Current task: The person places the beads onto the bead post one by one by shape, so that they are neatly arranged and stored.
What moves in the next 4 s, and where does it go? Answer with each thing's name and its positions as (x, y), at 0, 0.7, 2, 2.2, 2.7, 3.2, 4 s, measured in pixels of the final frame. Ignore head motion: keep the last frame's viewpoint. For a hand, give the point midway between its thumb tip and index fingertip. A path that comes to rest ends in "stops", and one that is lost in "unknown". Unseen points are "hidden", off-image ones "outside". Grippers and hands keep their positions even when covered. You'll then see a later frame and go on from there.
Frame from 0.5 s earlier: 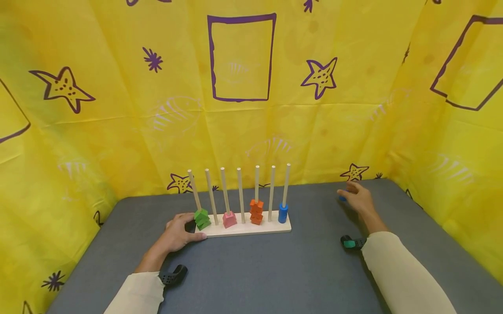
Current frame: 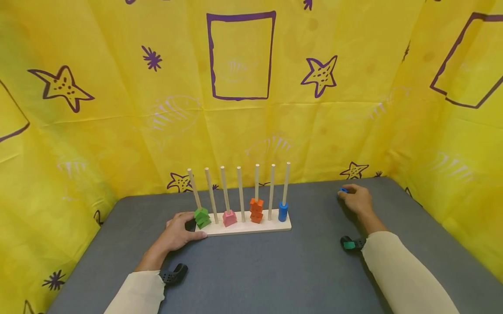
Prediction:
blue cylindrical bead: (343, 192) (332, 164) (291, 160) (290, 163) (287, 176) (285, 190) (284, 200)
right hand: (341, 189) (329, 160) (287, 156) (284, 159) (282, 175) (281, 189) (283, 195)

